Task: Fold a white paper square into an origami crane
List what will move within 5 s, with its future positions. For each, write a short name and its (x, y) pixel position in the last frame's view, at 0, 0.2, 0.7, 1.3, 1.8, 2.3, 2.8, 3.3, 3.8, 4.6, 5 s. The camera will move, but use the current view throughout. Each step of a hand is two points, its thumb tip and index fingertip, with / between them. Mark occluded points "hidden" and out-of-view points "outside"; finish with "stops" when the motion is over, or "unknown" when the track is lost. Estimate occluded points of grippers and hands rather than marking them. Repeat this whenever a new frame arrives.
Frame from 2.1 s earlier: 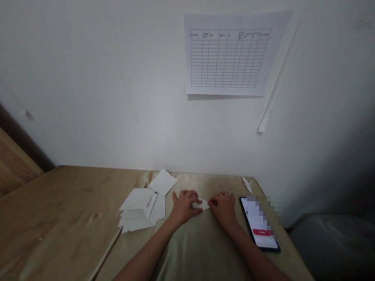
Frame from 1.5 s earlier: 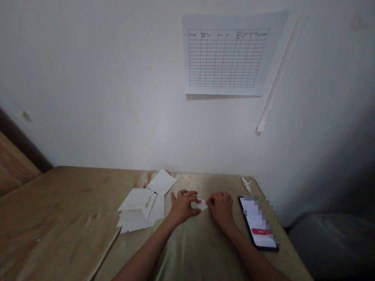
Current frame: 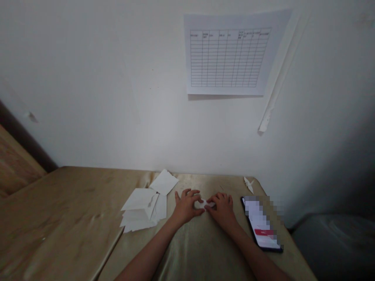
right hand: (208, 205)/(208, 204) (207, 206)/(210, 204) (214, 204)/(211, 199) (220, 203)/(211, 201) (217, 202)/(211, 202) (215, 202)/(212, 201) (211, 208)/(212, 202) (207, 214)/(210, 201) (217, 202)/(212, 200) (211, 209)/(211, 201) (206, 215)/(210, 202)

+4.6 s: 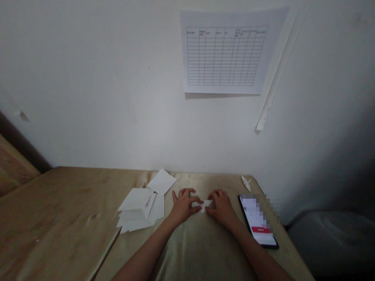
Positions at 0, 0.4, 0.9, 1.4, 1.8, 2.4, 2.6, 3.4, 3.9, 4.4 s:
small folded white paper: (204, 205) (204, 204) (203, 205) (203, 204) (201, 204) (205, 191) (202, 192) (205, 199) stops
left hand: (200, 210)/(202, 203) (200, 209)/(202, 203) (200, 210)/(202, 203) (199, 209)/(202, 200) (198, 207)/(200, 200) (196, 199)/(194, 193) (199, 201)/(200, 198) (204, 203)/(204, 199) (206, 208)/(203, 202) (205, 208)/(203, 202)
right hand: (209, 208)/(209, 200) (204, 214)/(208, 201) (210, 204)/(209, 200) (217, 200)/(209, 197) (209, 201)/(205, 199) (210, 196)/(210, 198) (209, 195)/(209, 196) (206, 200)/(206, 199) stops

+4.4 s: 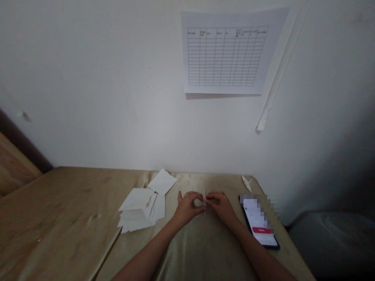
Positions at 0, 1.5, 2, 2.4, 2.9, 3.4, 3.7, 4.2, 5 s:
left hand: (206, 208)/(203, 202) (197, 210)/(203, 201) (200, 209)/(203, 206) (199, 208)/(202, 201) (198, 208)/(201, 198) (198, 209)/(201, 198) (198, 209)/(201, 198) (198, 209)/(201, 198) (195, 211)/(193, 210)
right hand: (206, 202)/(205, 200) (210, 205)/(203, 204) (212, 209)/(204, 208) (209, 207)/(204, 206) (209, 207)/(201, 200) (208, 208)/(203, 201) (208, 207)/(207, 207) (207, 205)/(207, 200) (206, 207)/(202, 201)

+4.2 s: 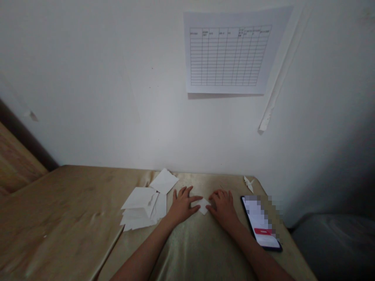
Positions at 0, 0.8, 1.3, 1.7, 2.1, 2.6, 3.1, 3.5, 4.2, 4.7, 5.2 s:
left hand: (199, 208)/(202, 198) (196, 211)/(194, 209) (198, 209)/(201, 198) (199, 209)/(203, 198) (199, 209)/(199, 204) (198, 209)/(196, 208) (198, 209)/(198, 203) (203, 213)/(204, 199) (198, 209)/(201, 204) stops
right hand: (209, 205)/(209, 200) (208, 207)/(204, 201) (207, 207)/(204, 200) (208, 207)/(203, 198) (207, 207)/(205, 202) (209, 209)/(211, 209) (209, 207)/(212, 208) (210, 205)/(210, 203) stops

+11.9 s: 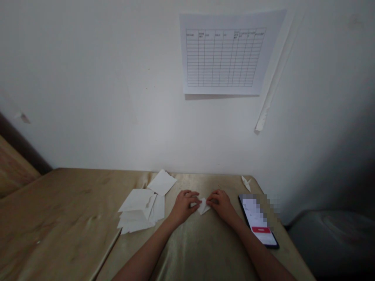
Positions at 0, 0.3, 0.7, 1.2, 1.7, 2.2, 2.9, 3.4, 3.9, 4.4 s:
left hand: (199, 206)/(201, 205) (200, 213)/(201, 204) (199, 215)/(201, 204) (201, 216)/(201, 204) (201, 216)/(201, 204) (201, 216)/(201, 207) (202, 215)/(203, 203) (201, 216)/(203, 203) (202, 215)/(204, 203) (200, 208)/(204, 202)

